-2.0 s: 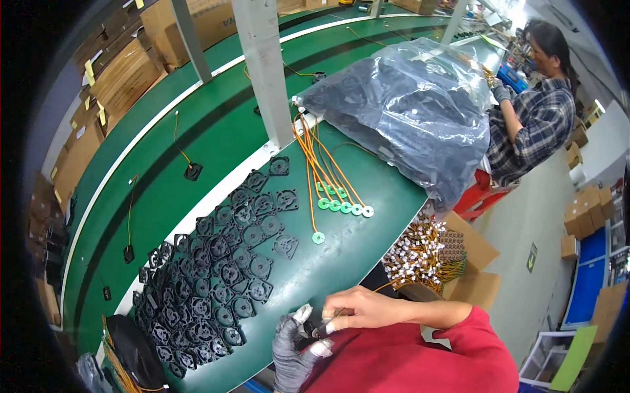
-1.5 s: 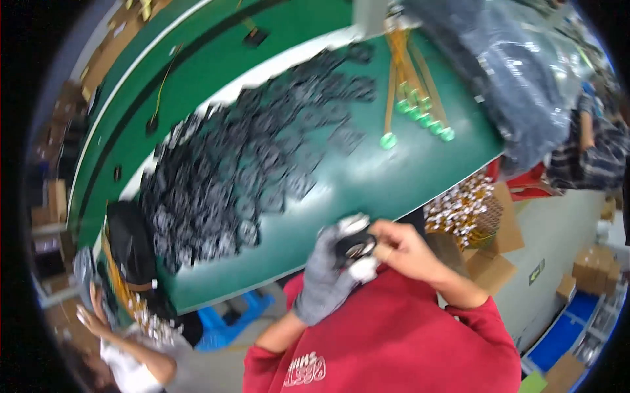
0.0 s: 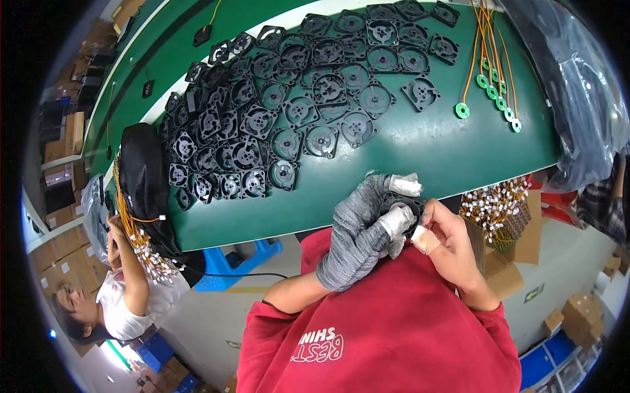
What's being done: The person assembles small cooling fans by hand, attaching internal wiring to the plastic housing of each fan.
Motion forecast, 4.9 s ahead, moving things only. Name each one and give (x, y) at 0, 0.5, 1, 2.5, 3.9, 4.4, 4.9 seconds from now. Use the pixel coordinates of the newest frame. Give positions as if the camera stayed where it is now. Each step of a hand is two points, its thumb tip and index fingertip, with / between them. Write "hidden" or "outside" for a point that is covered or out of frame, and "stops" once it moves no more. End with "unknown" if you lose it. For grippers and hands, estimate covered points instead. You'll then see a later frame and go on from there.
black square fan housing: (404, 213) (401, 216) (397, 219) (394, 232) (395, 246) (410, 252) (390, 228)
round stator board with orange wires: (402, 210) (401, 216) (395, 219) (396, 231) (400, 247) (396, 240) (393, 232)
left hand: (402, 212)/(409, 186) (402, 238)/(410, 184) (397, 224)/(401, 185) (410, 250)/(416, 205) (411, 262)/(421, 220) (412, 270)/(427, 265) (403, 258)/(405, 209)
right hand: (413, 233)/(421, 227) (414, 235)/(419, 228) (413, 231)/(417, 225) (438, 242)/(435, 226) (429, 250)/(432, 235) (427, 254)/(427, 243) (420, 236)/(416, 241)

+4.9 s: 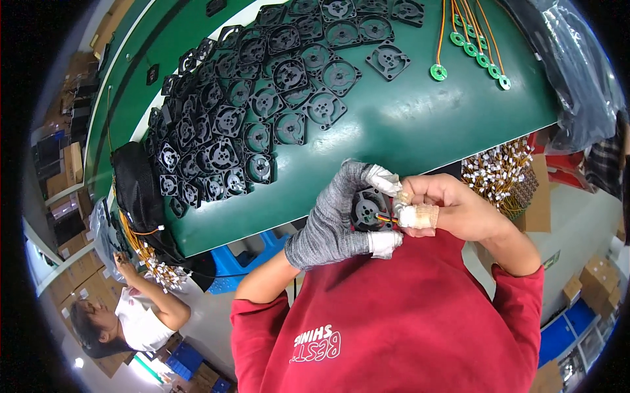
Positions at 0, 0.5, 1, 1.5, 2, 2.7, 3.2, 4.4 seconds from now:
black square fan housing: (372, 210) (369, 206) (383, 205) (383, 202) (410, 223) (454, 215) stops
round stator board with orange wires: (376, 214) (373, 211) (403, 211) (399, 200) (414, 187) (443, 217) stops
left hand: (392, 241)/(386, 188) (391, 242)/(385, 182) (385, 226)/(387, 186) (392, 224)/(383, 187) (414, 211)/(420, 188) (424, 226)/(430, 195) (420, 222)/(419, 202) (426, 222)/(421, 204)
right hand: (405, 216)/(402, 222) (403, 221)/(408, 205) (417, 213)/(422, 196) (417, 220)/(425, 191) (416, 227)/(416, 206) (460, 218)/(450, 197) (450, 218)/(449, 192) (457, 216)/(448, 187)

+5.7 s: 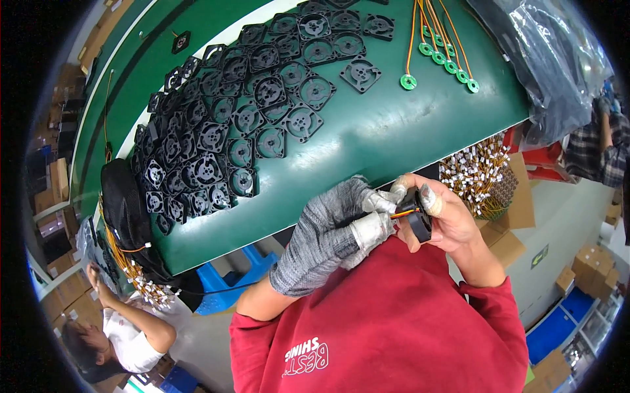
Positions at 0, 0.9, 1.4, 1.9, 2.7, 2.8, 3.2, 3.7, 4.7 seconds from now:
black square fan housing: (415, 214) outside outside stops
round stator board with orange wires: (406, 212) outside outside stops
black square fan housing: (360, 74) (360, 74) (360, 74) (357, 76) (364, 174) (341, 178) (319, 193) (335, 185) (337, 178)
round stator board with orange wires: (408, 82) (408, 82) (408, 82) (404, 79) (390, 143) (387, 152) (377, 189) (357, 182) (380, 174)
left hand: (378, 220)/(382, 208) (86, 161)/(55, 163) (308, 202)/(299, 177) (387, 137)/(376, 90) (380, 177)/(382, 127) (326, 175)/(342, 131) (338, 209)/(321, 155) (346, 200)/(309, 132) (317, 173)/(329, 144)
right hand: (434, 190)/(392, 190) outside outside (414, 96)/(406, 76) unknown

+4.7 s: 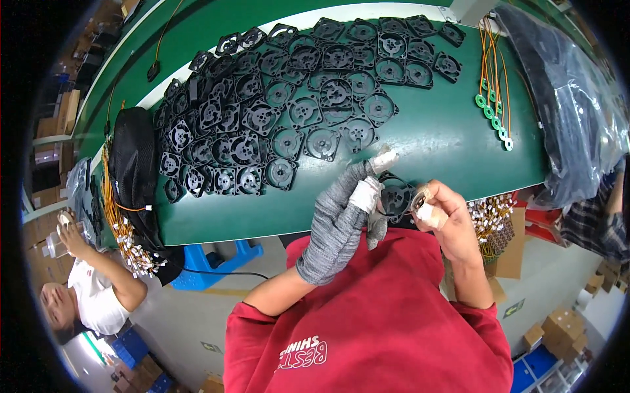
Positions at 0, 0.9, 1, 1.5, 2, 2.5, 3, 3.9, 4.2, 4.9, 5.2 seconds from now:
black square fan housing: (394, 197) (422, 207) (427, 200) (418, 224) (402, 218) (429, 206) (413, 211) (408, 215) (418, 233) (406, 221) (399, 230)
round stator board with orange wires: (419, 201) (401, 214) (400, 215) (390, 222) (376, 214) (404, 209) (399, 214) (396, 215) (409, 217) (399, 225) (395, 232)
left hand: (370, 186)/(384, 162) (399, 200)/(414, 177) (396, 198)/(410, 176) (392, 246)/(375, 170) (378, 213)/(363, 164) (390, 207)/(393, 178) (401, 225)/(405, 182) (399, 220)/(401, 186) (395, 251)/(411, 227) (393, 234)/(407, 187) (396, 242)/(404, 205)
right hand: (419, 213)/(419, 206) (417, 229)/(421, 221) (415, 226)/(419, 219) (401, 228)/(402, 225) (389, 229)/(390, 224) (408, 227)/(407, 219) (405, 230)/(406, 218) (407, 233)/(408, 227) (424, 225)/(419, 228) (414, 236)/(411, 230) (422, 242)/(420, 229)

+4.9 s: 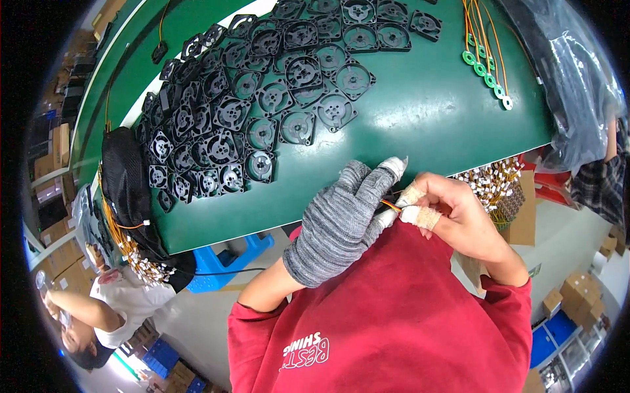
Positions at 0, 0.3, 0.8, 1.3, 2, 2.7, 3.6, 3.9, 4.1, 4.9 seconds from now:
black square fan housing: (388, 203) (382, 215) (381, 227) (386, 215) (380, 213) hidden (391, 225) (391, 225) outside outside
round stator board with orange wires: (390, 205) (386, 213) (382, 230) (390, 218) (401, 224) hidden (397, 221) (415, 236) outside outside
round stator board with orange wires: (507, 102) (507, 102) (507, 102) (507, 102) (507, 102) (507, 102) (507, 102) (507, 102) (507, 102) (520, 86)
bunch of green boards with orange wires: (482, 65) (482, 65) (482, 65) (482, 65) (482, 65) (482, 65) (482, 65) (482, 65) (482, 65) (489, 53)
left hand: (389, 214)/(396, 161) (392, 222)/(396, 181) (410, 251)/(409, 202) (408, 251)/(407, 187) (392, 242)/(391, 196) (397, 226)/(403, 203) (390, 228)/(393, 197) (401, 267)/(412, 216) outside outside
right hand: (411, 214)/(407, 207) (420, 220)/(416, 207) (418, 237)/(413, 223) (423, 217)/(424, 206) (420, 224)/(423, 210) (425, 210)/(425, 202) (424, 226)/(422, 214) (448, 223)/(446, 212) unknown

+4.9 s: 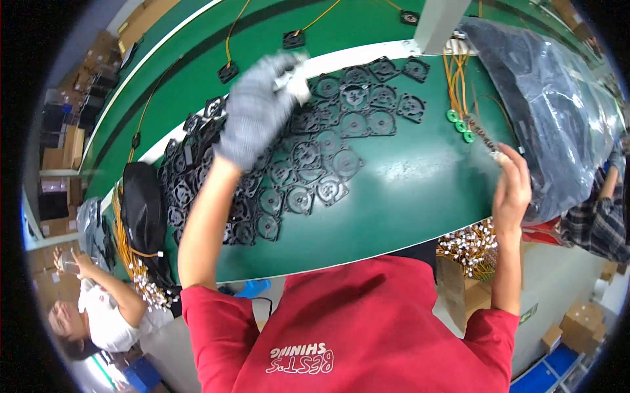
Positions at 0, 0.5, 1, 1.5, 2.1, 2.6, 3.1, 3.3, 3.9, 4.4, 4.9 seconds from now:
black square fan housing: (332, 190) (338, 218) (344, 249) (324, 245) (336, 248) (353, 275) (362, 276) stops
round stator board with orange wires: (495, 154) (481, 162) (481, 169) (433, 212) (374, 257) (370, 279) (364, 273) stops
bunch of green boards with orange wires: (467, 128) (456, 135) (437, 151) stops
left hand: (303, 85)/(303, 58) (348, 234)/(339, 206) (346, 266)/(344, 252) (318, 243)/(319, 222) (338, 264)/(326, 227) (361, 298)/(359, 251) (369, 295)/(368, 247) (373, 300)/(370, 244) (371, 302)/(366, 248) (352, 277)/(360, 245) (362, 287)/(365, 250)
right hand: (505, 170)/(500, 154) (485, 166)/(485, 151) (490, 171)/(488, 157) unknown

